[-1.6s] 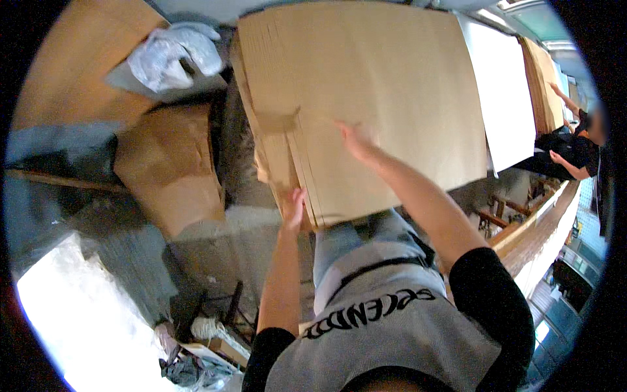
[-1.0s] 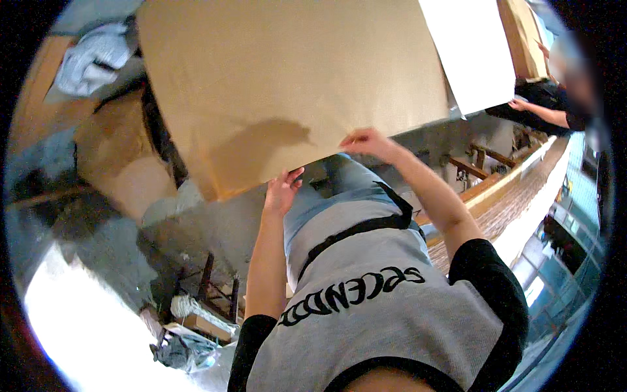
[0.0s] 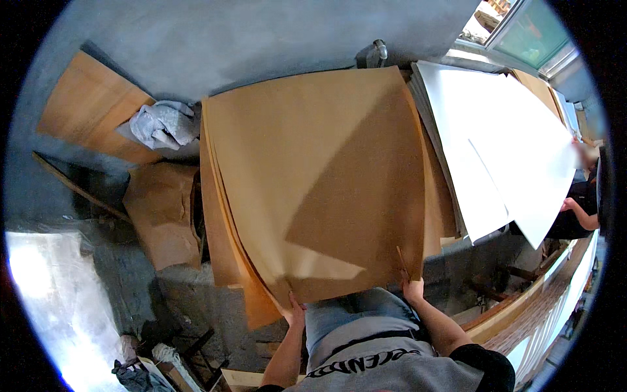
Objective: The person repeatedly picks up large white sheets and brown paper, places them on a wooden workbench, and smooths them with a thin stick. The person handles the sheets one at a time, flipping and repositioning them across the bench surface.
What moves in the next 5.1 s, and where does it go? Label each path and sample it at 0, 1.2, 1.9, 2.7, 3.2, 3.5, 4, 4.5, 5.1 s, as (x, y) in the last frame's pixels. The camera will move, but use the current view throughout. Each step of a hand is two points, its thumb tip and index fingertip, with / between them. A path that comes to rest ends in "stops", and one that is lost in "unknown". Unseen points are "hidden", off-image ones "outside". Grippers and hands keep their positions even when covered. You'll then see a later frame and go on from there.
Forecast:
thin wooden stick: (403, 265) (398, 234) (422, 243) (416, 246) (454, 246) (461, 239) (475, 234) (509, 206) (253, 228)
bunch of brown paper sheets: (318, 181) (322, 170) (320, 187) (319, 190) (333, 183) (336, 183) (337, 183) (321, 173) (252, 169)
large white sheet: hidden (480, 151) (480, 151) (480, 151) (480, 151) (483, 166) (485, 166) (487, 141) (360, 209)
left hand: (291, 293)/(288, 288) (280, 271)/(282, 271) (283, 270)/(289, 274) (300, 266)/(305, 272) (277, 274)/(281, 279) (275, 272)/(278, 276) (280, 278)/(281, 281) (297, 271)/(300, 274) (305, 272)/(311, 276)
right hand: (403, 272)/(404, 276) (397, 251)/(398, 251) (408, 251)/(410, 259) (413, 255)/(413, 261) (446, 265)/(445, 267) (464, 246)/(467, 246) (470, 244)/(469, 245) (501, 203)/(492, 199) (275, 249)/(277, 245)

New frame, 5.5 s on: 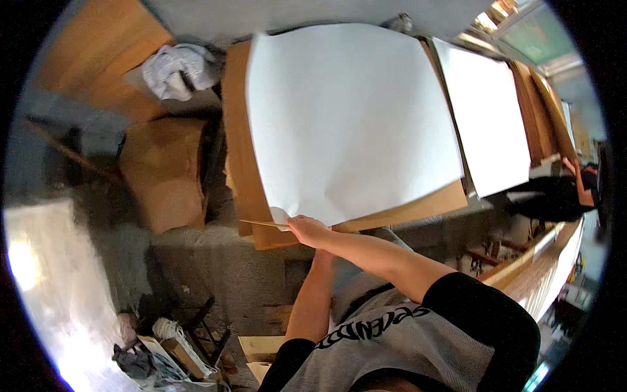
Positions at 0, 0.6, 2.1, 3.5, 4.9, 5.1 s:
thin wooden stick: (266, 224) (456, 189) (466, 205) (441, 218) (528, 240) (553, 313)
bunch of brown paper sheets: (245, 167) (387, 215) (251, 180) (244, 147) (505, 171) (573, 228)
large white sheet: (348, 122) (357, 125) (361, 155) (383, 149) (474, 196) hidden
left hand: (320, 220)/(327, 220) (314, 228)/(320, 232) (283, 235)/(286, 235) (281, 236)/(286, 240) (502, 2)/(489, 0) unknown
right hand: (291, 228)/(290, 225) (436, 188)/(435, 186) (454, 207)/(449, 210) (429, 218)/(427, 222) (514, 246)/(504, 243) (551, 307)/(547, 302)

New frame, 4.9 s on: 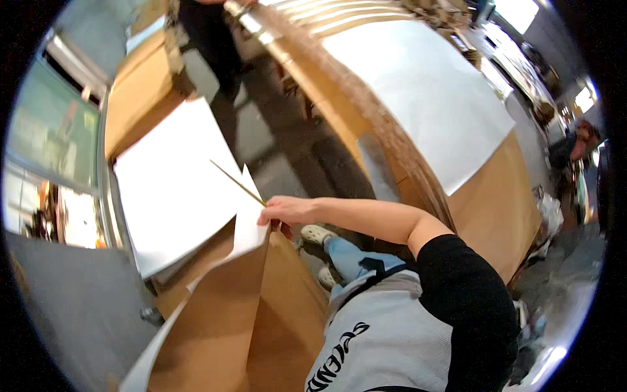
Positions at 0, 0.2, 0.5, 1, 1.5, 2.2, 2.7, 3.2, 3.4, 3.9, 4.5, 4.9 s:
thin wooden stick: (242, 186) (310, 62) outside (507, 118) (494, 203) (440, 225) (447, 224) (449, 224) (449, 225) (444, 231) (451, 227) (456, 224)
bunch of brown paper sheets: (211, 328) (161, 217) outside outside (380, 8) (371, 32) (367, 32) (362, 34) (362, 35) (364, 36) (370, 32) (379, 33)
large white sheet: (245, 223) (32, 266) hidden outside (446, 86) (430, 105) (425, 104) (418, 103) (417, 105) (420, 107) (424, 112) (425, 119)
right hand: (260, 220)/(266, 230) (301, 81)/(298, 102) unknown

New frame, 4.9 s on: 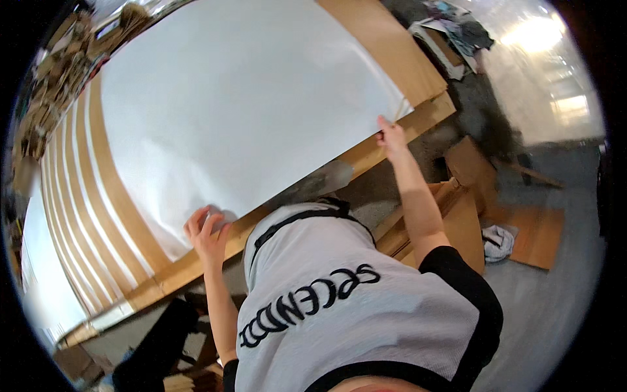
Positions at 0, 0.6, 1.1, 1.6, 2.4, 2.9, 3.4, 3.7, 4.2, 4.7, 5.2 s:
thin wooden stick: (396, 113) (373, 114) (377, 132) (415, 188) (440, 244) (456, 245) (464, 249) (471, 239) (466, 237) (466, 240) (462, 242)
large white sheet: (245, 108) (250, 88) (250, 88) (250, 88) hidden hidden hidden hidden hidden hidden hidden
bunch of brown paper sheets: (460, 230) (460, 230) (460, 230) (460, 230) (460, 230) (470, 260) (468, 261) (478, 265) (470, 262) (471, 261) (464, 261)
left hand: (227, 226)/(220, 219) (221, 228)/(215, 222) (258, 219)/(258, 211) (360, 186)/(356, 181) (447, 187)/(445, 189) (462, 171)/(460, 171) (468, 183)/(465, 184) (468, 192)/(465, 192) (464, 188)/(461, 187) (465, 185)/(463, 185) (468, 194)/(465, 194)
right hand: (380, 117)/(380, 125) (368, 130)/(366, 140) (373, 145)/(368, 153) (414, 202)/(407, 204) (436, 250)/(432, 250) (453, 249)/(450, 248) (462, 251)/(460, 251) (467, 243)/(464, 244) (462, 241)/(458, 240) stops

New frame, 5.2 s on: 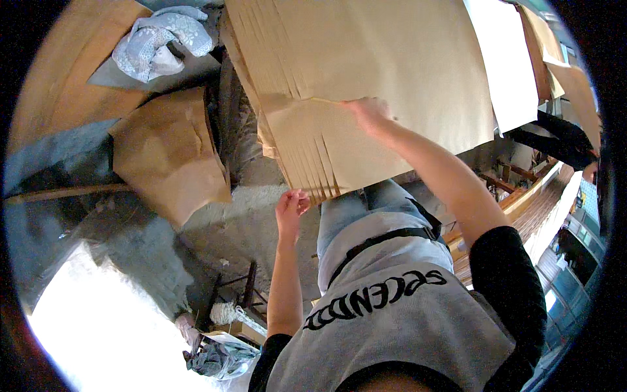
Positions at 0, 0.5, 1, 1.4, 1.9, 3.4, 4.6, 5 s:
thin wooden stick: (325, 100) (345, 107) (468, 130) (470, 117) (468, 138) hidden (412, 185) (474, 114)
bunch of brown paper sheets: (367, 78) (370, 87) (377, 96) (368, 90) (379, 89) (362, 75) (435, 146) (421, 148)
large white sheet: (505, 59) (505, 59) (505, 59) (505, 59) (505, 59) (500, 66) (373, 78) (374, 75)
left hand: (295, 193)/(299, 192) (300, 141)/(297, 139) (368, 196)/(363, 176) (365, 165)/(366, 166) (368, 177)/(368, 178) (381, 173)/(382, 176) (376, 176)/(384, 182) (377, 177)/(382, 179)
right hand: (349, 112)/(337, 106) (378, 122)/(369, 113) (476, 147)/(475, 143) (479, 131)/(476, 127) (480, 151)/(477, 150) (477, 95)/(472, 85) (426, 189)/(419, 189) (467, 105)/(465, 108)

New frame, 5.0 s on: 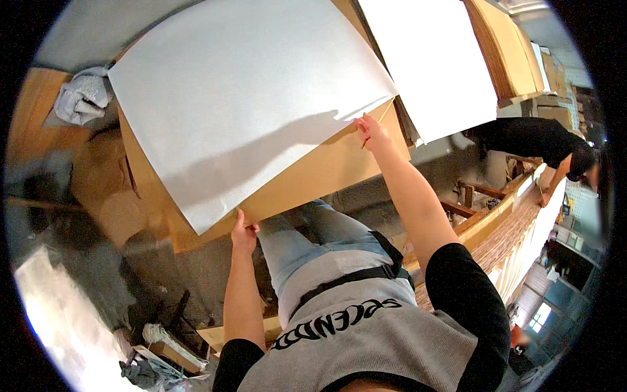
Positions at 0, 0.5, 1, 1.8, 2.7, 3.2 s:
thin wooden stick: (377, 123) (383, 104) (365, 93) (394, 180) (395, 176) (394, 172)
bunch of brown paper sheets: (313, 176) (298, 174) (290, 175) (169, 169) (172, 187) (147, 160)
large white sheet: (255, 103) (246, 95) (240, 92) (279, 111) (276, 126) (272, 127)
left hand: (239, 211)/(249, 214) (242, 210)/(250, 212) (243, 210)/(252, 212) (219, 229)/(229, 229) (209, 229)/(217, 228) (222, 221)/(227, 218)
right hand: (364, 114)/(363, 119) (366, 93)/(367, 98) (346, 87)/(350, 91) (394, 156)/(389, 157) (392, 156)/(390, 159) (383, 174)/(381, 182)

